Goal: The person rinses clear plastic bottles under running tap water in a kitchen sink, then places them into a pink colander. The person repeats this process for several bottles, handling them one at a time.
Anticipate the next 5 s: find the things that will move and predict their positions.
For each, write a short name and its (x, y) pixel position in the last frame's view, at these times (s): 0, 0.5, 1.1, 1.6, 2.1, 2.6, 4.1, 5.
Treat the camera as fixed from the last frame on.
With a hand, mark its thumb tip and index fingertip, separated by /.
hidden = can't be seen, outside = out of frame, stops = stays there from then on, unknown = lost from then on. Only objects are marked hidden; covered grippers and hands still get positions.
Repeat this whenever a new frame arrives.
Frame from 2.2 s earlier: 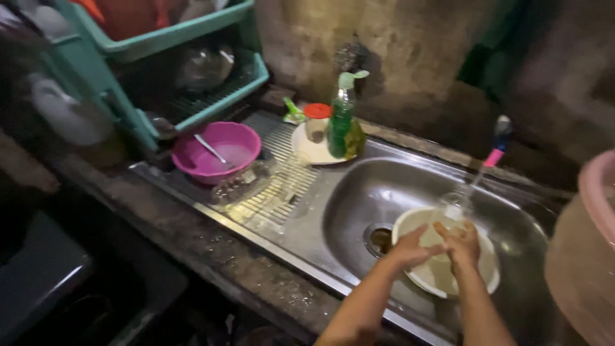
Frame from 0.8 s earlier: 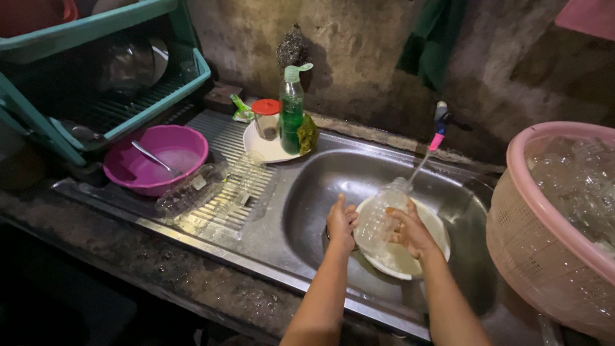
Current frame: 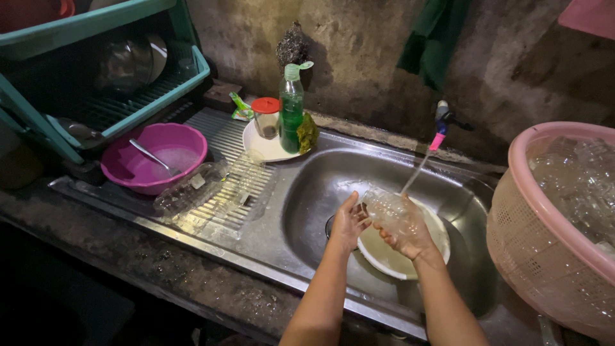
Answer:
clear plastic bottle: (392, 213) (379, 202) (332, 214) (327, 213) (331, 211) (384, 199) (400, 205) (374, 228)
left hand: (354, 193)/(363, 200) (381, 209)/(371, 200) (339, 204)/(325, 211) (339, 204)/(321, 215) (340, 202)/(320, 213) (386, 213)/(370, 198) (382, 212)/(368, 203) (351, 224)/(348, 211)
right hand: (406, 194)/(375, 209) (400, 199)/(403, 193) (389, 209)/(376, 207) (390, 212)/(376, 208) (403, 217)/(397, 213) (395, 202)/(391, 198) (407, 205)/(406, 202) (395, 200)/(366, 211)

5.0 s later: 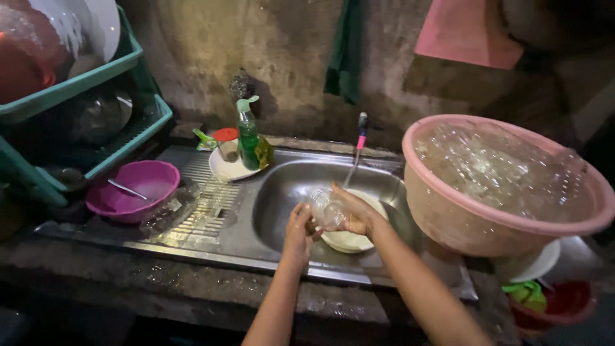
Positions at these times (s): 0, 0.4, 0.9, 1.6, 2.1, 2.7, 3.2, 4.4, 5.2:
clear plastic bottle: (325, 209) (371, 175) (551, 123) (571, 164) hidden hidden hidden hidden hidden
clear plastic bottle with black and yellow label: (213, 204) (213, 204) (213, 204) (213, 204) (213, 204) (224, 208) (303, 221) (317, 200) (357, 198)
left hand: (307, 208)/(305, 202) (359, 186)/(352, 167) (502, 183)/(488, 146) (494, 205)/(486, 168) (271, 207)/(262, 194) (227, 225)/(215, 203) (294, 220)/(285, 214) (315, 191)/(311, 172) (352, 220)/(342, 210)
right hand: (334, 184)/(317, 198) (369, 169)/(370, 159) (540, 137)/(582, 111) (570, 163)/(614, 152) (309, 216)/(316, 197) (303, 234)/(306, 230) (357, 218)/(353, 223) (317, 216)/(334, 186) (345, 201)/(368, 197)

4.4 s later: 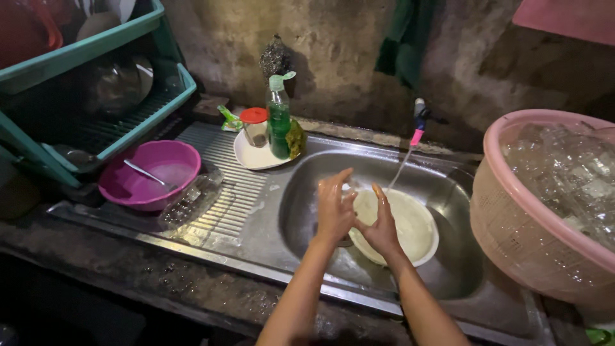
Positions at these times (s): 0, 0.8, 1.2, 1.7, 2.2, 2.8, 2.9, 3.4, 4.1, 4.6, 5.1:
clear plastic bottle with black and yellow label: (350, 200) (395, 198) (394, 198) (394, 196) (396, 193) (395, 194) (396, 193) (387, 198) (388, 202) (394, 195) (397, 194)
left hand: (352, 195)/(350, 172) (388, 226)/(377, 211) (389, 229)/(376, 206) (392, 229)/(374, 209) (390, 227)/(375, 209) (363, 202)/(356, 198) (359, 202)/(353, 199) (352, 198)/(356, 200) (358, 199)/(359, 200) (388, 226)/(374, 207) (394, 226)/(378, 208)
right hand: (349, 221)/(374, 187) (382, 203)/(409, 200) (391, 204)/(406, 194) (388, 203)/(402, 197) (390, 203)/(406, 194) (393, 202)/(404, 193) (393, 201)/(400, 193) (405, 193)/(394, 190) (388, 196)/(389, 197) (385, 204)/(407, 197) (384, 202)/(414, 194)

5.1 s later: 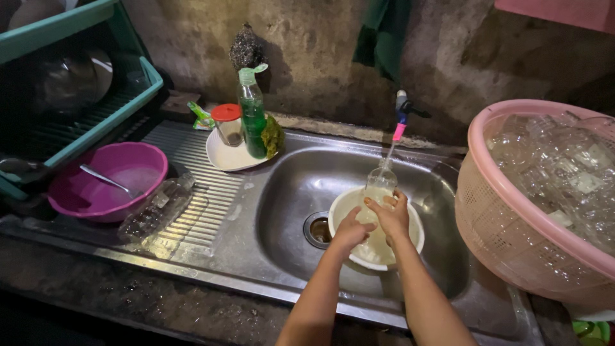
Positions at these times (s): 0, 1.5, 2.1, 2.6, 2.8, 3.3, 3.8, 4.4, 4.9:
clear plastic bottle with black and yellow label: (379, 192) (379, 190) (378, 190) (381, 199) (383, 197) (382, 196) (383, 196) (363, 205) (361, 208)
left hand: (376, 226)/(360, 207) (378, 225)/(360, 208) (377, 225)/(360, 207) (375, 236)/(360, 217) (377, 234)/(361, 215) (376, 232)/(360, 214) (375, 229)/(360, 213) (332, 202)/(337, 201) (334, 199)/(339, 200)
right hand: (366, 201)/(396, 191) (376, 201)/(395, 189) (372, 201)/(393, 191) (372, 211)/(394, 200) (372, 210)/(394, 199) (371, 210)/(392, 198) (372, 212)/(390, 198) (358, 214)/(364, 205) (361, 214)/(360, 206)

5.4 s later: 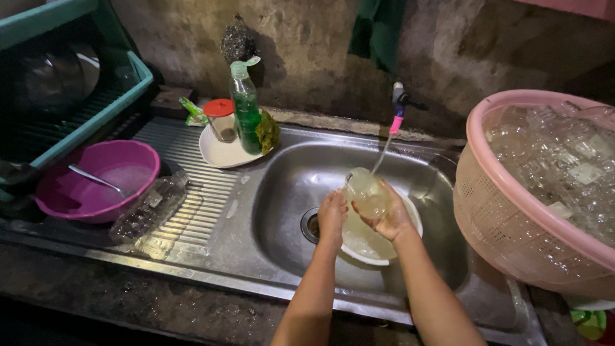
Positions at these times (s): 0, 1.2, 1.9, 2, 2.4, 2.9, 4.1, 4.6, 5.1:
clear plastic bottle with black and yellow label: (367, 195) (372, 185) (372, 185) (372, 185) (372, 183) (367, 192) (376, 191) outside outside
left hand: (339, 191)/(343, 196) (364, 212)/(351, 201) (365, 212)/(354, 201) (366, 212)/(353, 201) (365, 212)/(355, 201) (336, 193)/(343, 198) (353, 190)/(345, 182) (555, 244)/(540, 201) (548, 263)/(532, 220)
right hand: (384, 181)/(363, 186) (368, 195)/(380, 181) (368, 194)/(382, 180) (368, 195)/(383, 181) (369, 195)/(384, 182) (380, 184)/(373, 182) (410, 210)/(409, 182) outside outside

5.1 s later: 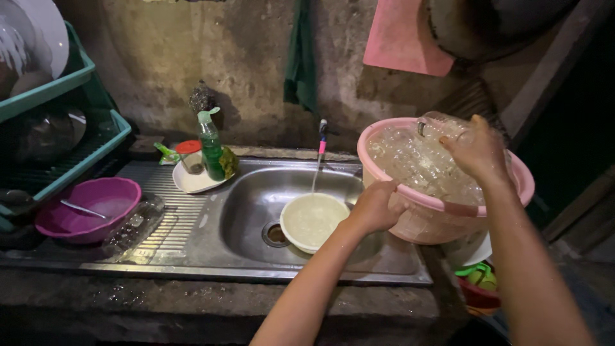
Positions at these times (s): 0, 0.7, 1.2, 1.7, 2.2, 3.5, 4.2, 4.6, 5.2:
clear plastic bottle with white label: (133, 225) (133, 225) (133, 225) (139, 235) (198, 211) (273, 226) (321, 205) stops
left hand: (405, 207)/(397, 186) (390, 209)/(383, 180) (257, 209)/(251, 199) (157, 233)/(144, 220) (213, 219)/(191, 206) (277, 226)/(258, 224) (324, 214)/(308, 200) (320, 217)/(311, 201) (321, 219)/(311, 205)
right hand: (443, 144)/(480, 118) (461, 130)/(495, 116) (357, 172)/(365, 161) (294, 224)/(298, 219) (336, 223)/(337, 226) (302, 212)/(298, 211) (327, 205)/(326, 204) stops

